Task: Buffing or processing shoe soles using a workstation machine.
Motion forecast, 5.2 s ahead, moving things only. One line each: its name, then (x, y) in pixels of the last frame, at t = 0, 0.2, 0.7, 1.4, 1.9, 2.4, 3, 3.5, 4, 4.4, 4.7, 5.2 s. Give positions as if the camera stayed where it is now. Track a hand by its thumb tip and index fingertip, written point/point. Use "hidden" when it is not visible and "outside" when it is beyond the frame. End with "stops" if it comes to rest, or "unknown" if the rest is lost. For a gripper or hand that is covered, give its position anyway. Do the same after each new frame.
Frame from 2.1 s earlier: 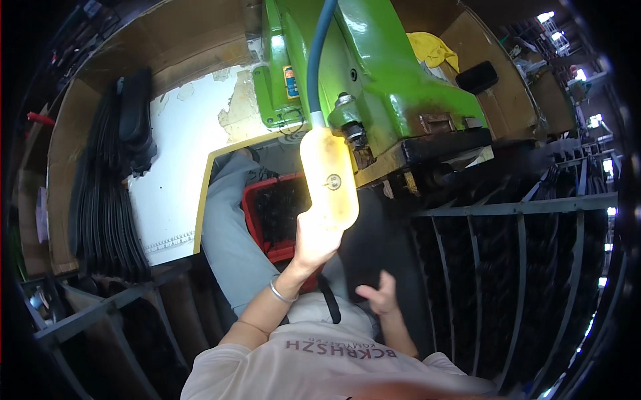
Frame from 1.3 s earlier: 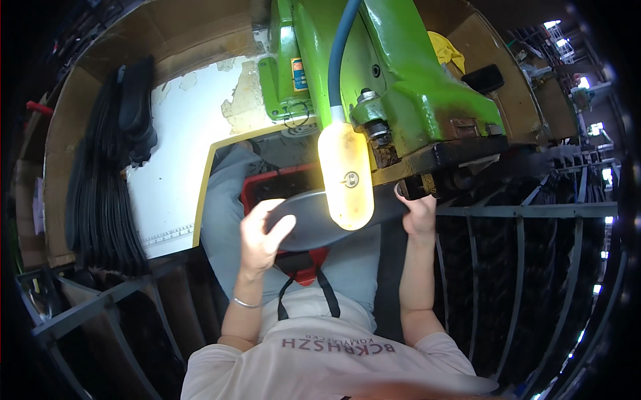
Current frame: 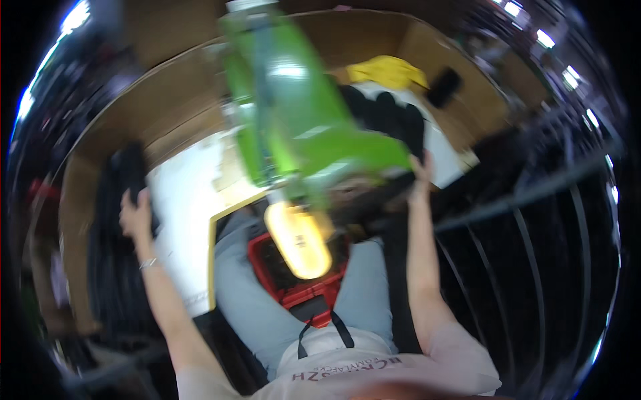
black shoe sole: (129, 177) (117, 189) (307, 308) (366, 275) (386, 247) (311, 266) (344, 286) (380, 259) (322, 267) (320, 285) (355, 267) (435, 142)
left hand: (147, 191)/(131, 189) (151, 185)/(140, 184) (279, 317)/(274, 305) (359, 250)/(357, 253) (345, 253)/(342, 241) (273, 273)/(274, 268) (346, 257)/(349, 248) (337, 258)/(335, 243) (291, 272)/(287, 261) (300, 304)/(294, 300) (324, 292)/(319, 280) (155, 185)/(136, 185)
right hand: (416, 158)/(427, 154) (427, 184)/(431, 178) (360, 272)/(349, 261) (375, 318)/(381, 295) (435, 219)/(439, 203) (379, 233)/(383, 208) (359, 247)/(364, 228) (420, 279)/(426, 258) (385, 232)/(387, 208) (350, 244)/(353, 223) (374, 234)/(381, 215) (432, 163)/(448, 159)

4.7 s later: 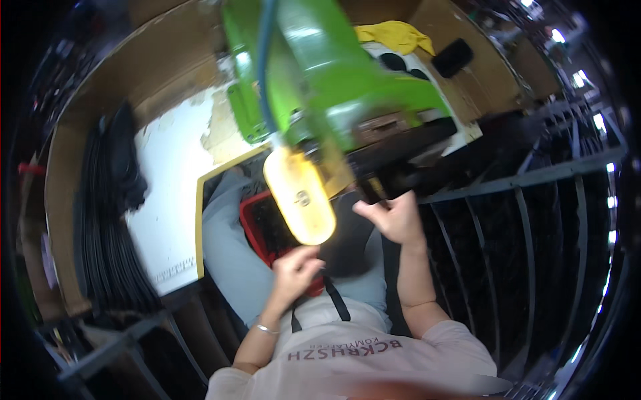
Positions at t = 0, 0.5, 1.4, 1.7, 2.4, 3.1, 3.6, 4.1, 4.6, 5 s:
black shoe sole: (348, 233) (431, 105) (430, 99) (430, 99) hidden hidden hidden hidden hidden hidden
black shoe sole: (122, 145) (129, 137) (181, 161) (215, 208) (348, 242) (370, 222) (358, 242) (374, 240) (384, 216) (378, 214)
left hand: (314, 260)/(308, 247) (134, 157)/(115, 161) (185, 198)/(163, 203) (217, 242)/(190, 239) (349, 215)/(345, 216) (342, 218)/(339, 209) (331, 216)/(331, 207) (329, 212)/(326, 201) (338, 214)/(337, 202) (325, 213)/(324, 206)
right hand: (368, 197)/(375, 176) (427, 126)/(443, 124) (401, 157)/(405, 152) (329, 237)/(332, 211) (340, 285)/(337, 265) (405, 233)/(411, 211) (374, 275)/(375, 252) (397, 272)/(405, 245) (434, 209)/(442, 194) (428, 187)/(435, 169)

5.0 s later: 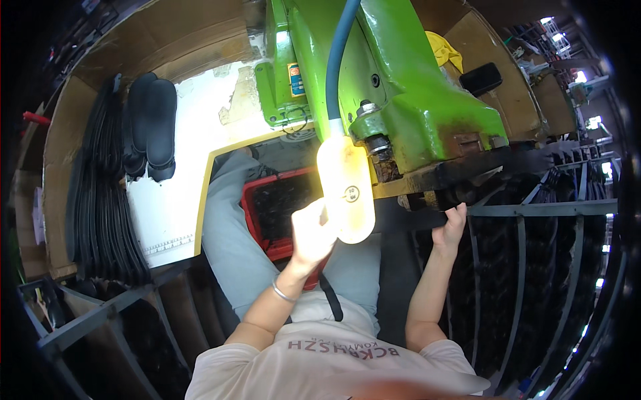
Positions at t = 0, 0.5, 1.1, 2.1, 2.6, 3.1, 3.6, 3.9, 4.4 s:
black shoe sole: (389, 217) (383, 212) (326, 222) (365, 245) (394, 215) (299, 225) (328, 247) (330, 235) (355, 240)
left hand: (341, 207)/(340, 201) (339, 220)/(333, 203) (286, 222)/(283, 209) (342, 220)/(341, 205) (344, 217)/(342, 202) (250, 220)/(248, 204) (301, 275)/(294, 269) (303, 237)/(299, 221) (351, 205)/(353, 205)
right hand: (440, 199)/(449, 183) (433, 200)/(445, 186) (399, 203)/(409, 172) (374, 290)/(377, 273) (454, 189)/(452, 179) (373, 199)/(376, 180) (345, 206)/(351, 194) (375, 244)/(379, 235) (333, 285)/(328, 285)

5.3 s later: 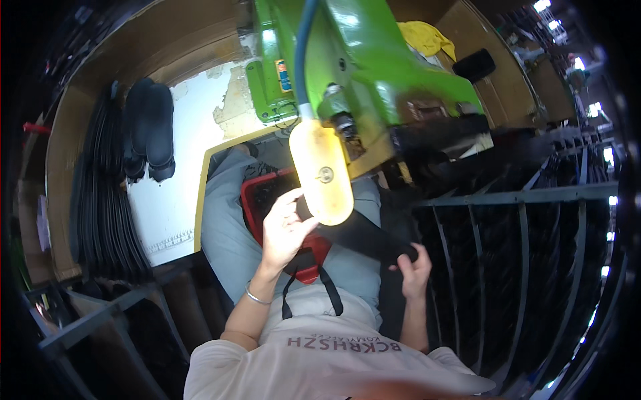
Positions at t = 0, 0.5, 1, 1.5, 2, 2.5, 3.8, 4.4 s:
black shoe sole: (359, 233) (329, 210) (327, 232) (374, 223) (334, 230) (334, 229) (414, 77) hidden
black shoe sole: (158, 125) (158, 125) (158, 125) (158, 125) (158, 125) (158, 125) (293, 221) (351, 227)
left hand: (315, 221)/(304, 195) (340, 214)/(327, 204) (317, 214)/(311, 219) (254, 209)/(254, 198) (341, 201)/(340, 203) (327, 209)/(324, 200) (253, 232)/(223, 207) (357, 193)/(351, 201)
right hand: (397, 257)/(401, 245) (364, 208)/(371, 195) (334, 196)/(343, 190) (409, 204)/(410, 192) (359, 199)/(364, 188) (339, 201)/(344, 189) (336, 226)/(350, 178) (338, 266)/(340, 250)

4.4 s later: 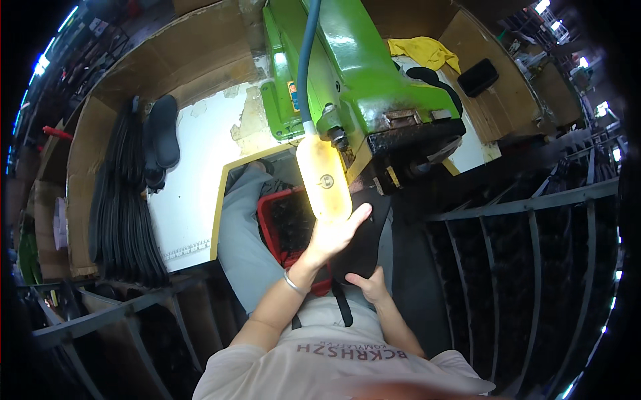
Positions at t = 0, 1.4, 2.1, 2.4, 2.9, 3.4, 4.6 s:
black shoe sole: (361, 238) (311, 233) (370, 241) (383, 218) (322, 219) (333, 250) (459, 112)
black shoe sole: (164, 131) (164, 131) (164, 131) (164, 131) (164, 131) (164, 131) (242, 177)
left hand: (366, 205)/(360, 213) (274, 251)/(275, 244) (355, 216)/(352, 211) (353, 218)/(346, 204) (294, 224)/(292, 211) (320, 281)/(313, 275) (233, 226)/(221, 204)
right hand: (349, 277)/(351, 262) (359, 204)/(365, 179) (371, 291)/(371, 273) (434, 245)/(437, 228) (398, 191)/(398, 175) (353, 210)/(354, 199) (445, 148)/(455, 148)

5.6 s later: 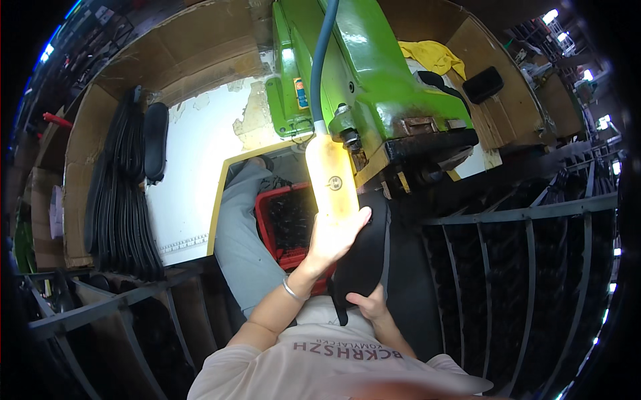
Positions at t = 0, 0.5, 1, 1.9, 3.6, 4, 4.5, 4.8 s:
black shoe sole: (363, 248) (389, 220) (317, 219) (355, 242) (338, 248) (354, 240) (401, 224) (371, 210)
left hand: (366, 213)/(363, 214) (358, 214)/(358, 207) (284, 228)/(290, 227) (346, 222)/(345, 212) (348, 259)/(345, 245) (363, 220)/(359, 216) (359, 220)/(356, 213) (310, 214)/(309, 201)
right hand: (349, 295)/(352, 273) (437, 227)/(444, 208) (393, 209)/(398, 183) (351, 292)/(352, 276) (346, 214)/(364, 205) (340, 282)/(342, 264) (436, 239)/(441, 230) (414, 207)/(422, 197)

